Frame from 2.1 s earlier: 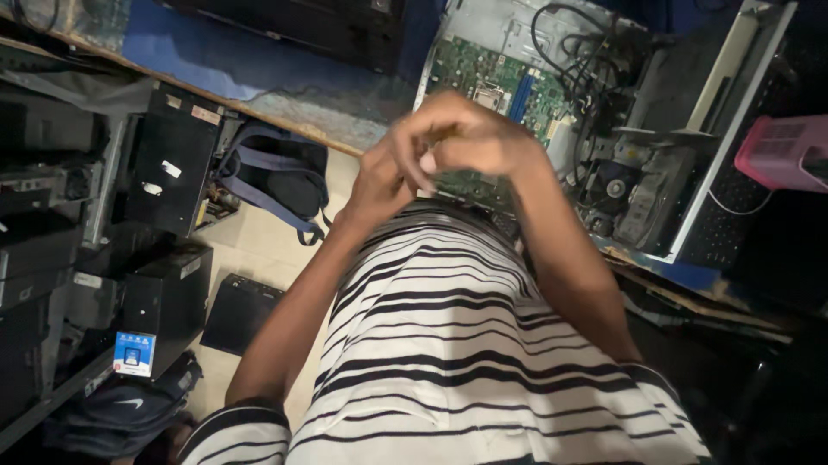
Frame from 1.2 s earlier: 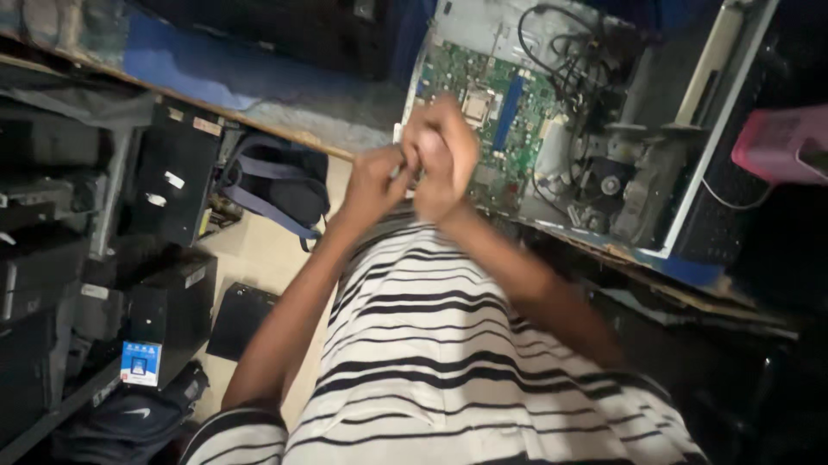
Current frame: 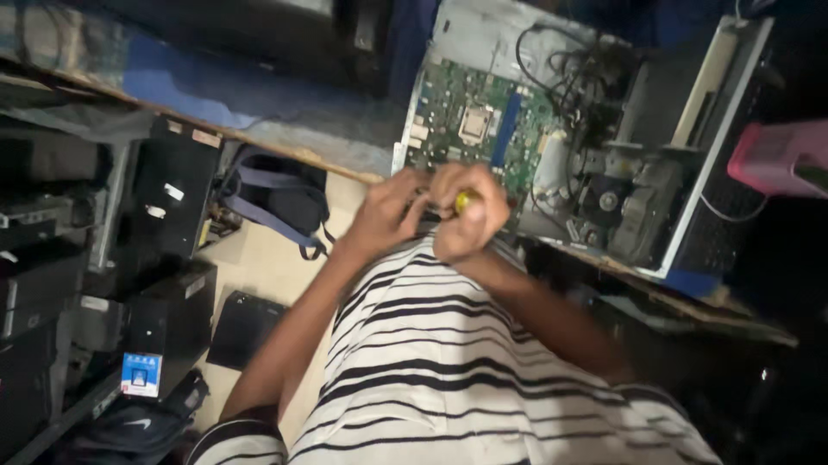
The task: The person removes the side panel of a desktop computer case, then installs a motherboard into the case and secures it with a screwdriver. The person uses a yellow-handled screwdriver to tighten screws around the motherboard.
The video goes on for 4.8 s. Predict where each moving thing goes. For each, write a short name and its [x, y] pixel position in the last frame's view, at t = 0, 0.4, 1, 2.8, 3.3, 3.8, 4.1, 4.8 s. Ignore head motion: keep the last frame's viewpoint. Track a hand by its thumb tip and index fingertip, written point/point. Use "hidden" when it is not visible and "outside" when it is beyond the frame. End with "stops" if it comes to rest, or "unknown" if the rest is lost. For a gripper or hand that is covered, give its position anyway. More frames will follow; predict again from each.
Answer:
yellow-handled screwdriver: [463, 201] [452, 193] [436, 180] [440, 201] [514, 245] [632, 239] [677, 197] [684, 214]
left hand: [422, 198]/[425, 183] [412, 189]/[413, 186] [423, 187]/[432, 171] outside unknown
right hand: [466, 196]/[440, 196] [420, 183]/[421, 178] [439, 201]/[473, 168] [434, 225]/[470, 218] [559, 274]/[584, 267] [795, 327]/[774, 318] outside/[820, 303] outside

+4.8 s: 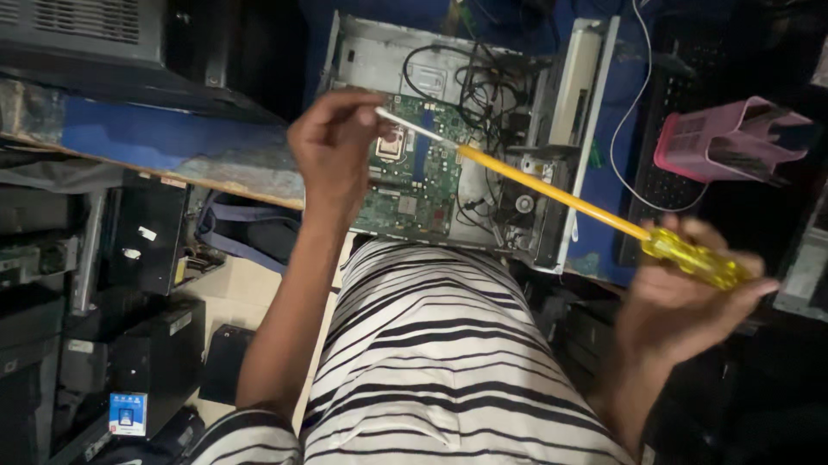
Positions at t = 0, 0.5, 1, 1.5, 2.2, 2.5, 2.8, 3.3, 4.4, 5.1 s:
yellow-handled screwdriver: [569, 200] [510, 220] [530, 268] [490, 267] [478, 250] [474, 247] [468, 246] [424, 245] [404, 245] [406, 241]
left hand: [372, 108]/[372, 97] [335, 180]/[336, 170] [333, 207]/[337, 199] [329, 235]/[336, 226] [329, 238]/[334, 228] [330, 237]/[334, 229] [329, 237]/[335, 228] [334, 230]/[339, 222] [406, 240]/[407, 237] [405, 239]/[406, 236]
right hand: [758, 283]/[721, 265] [672, 254]/[648, 255] [702, 333]/[658, 337] [595, 307]/[571, 306] [567, 274]/[552, 277] [561, 270]/[549, 274] [559, 277]/[541, 269] [485, 296]/[476, 271] [400, 252]/[397, 246] [418, 232]/[419, 255]

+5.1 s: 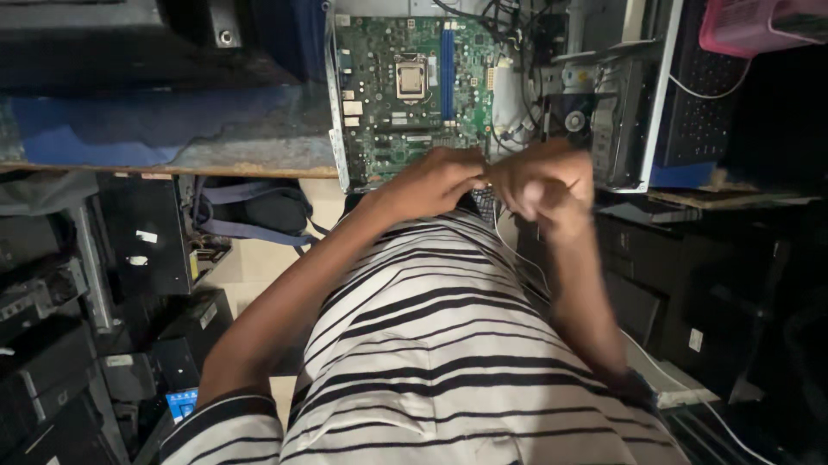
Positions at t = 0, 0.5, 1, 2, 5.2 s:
yellow-handled screwdriver: [520, 189] [528, 193] [551, 203] [538, 213] [572, 217]
right hand: [542, 177]/[531, 202] [542, 177]/[530, 203] [530, 212]/[533, 218] [510, 220]/[522, 227] [732, 279]/[694, 265]

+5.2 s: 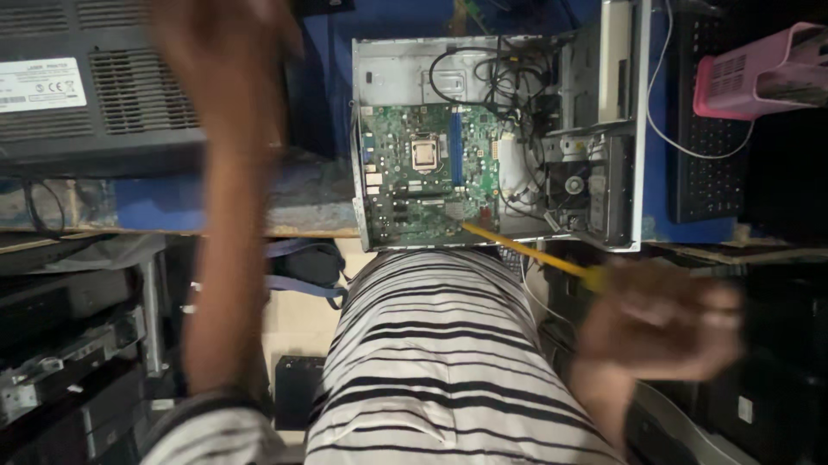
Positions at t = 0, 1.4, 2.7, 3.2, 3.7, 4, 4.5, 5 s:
yellow-handled screwdriver: [569, 267] [580, 243] [623, 239] [591, 229] [587, 223] [583, 222] [564, 183] [566, 177]
right hand: [719, 321]/[682, 308] outside/[802, 297] [783, 300]/[728, 298] [713, 256]/[678, 264] [699, 240]/[668, 255] [691, 241]/[657, 246] [606, 170]/[603, 173] [606, 160]/[583, 172]

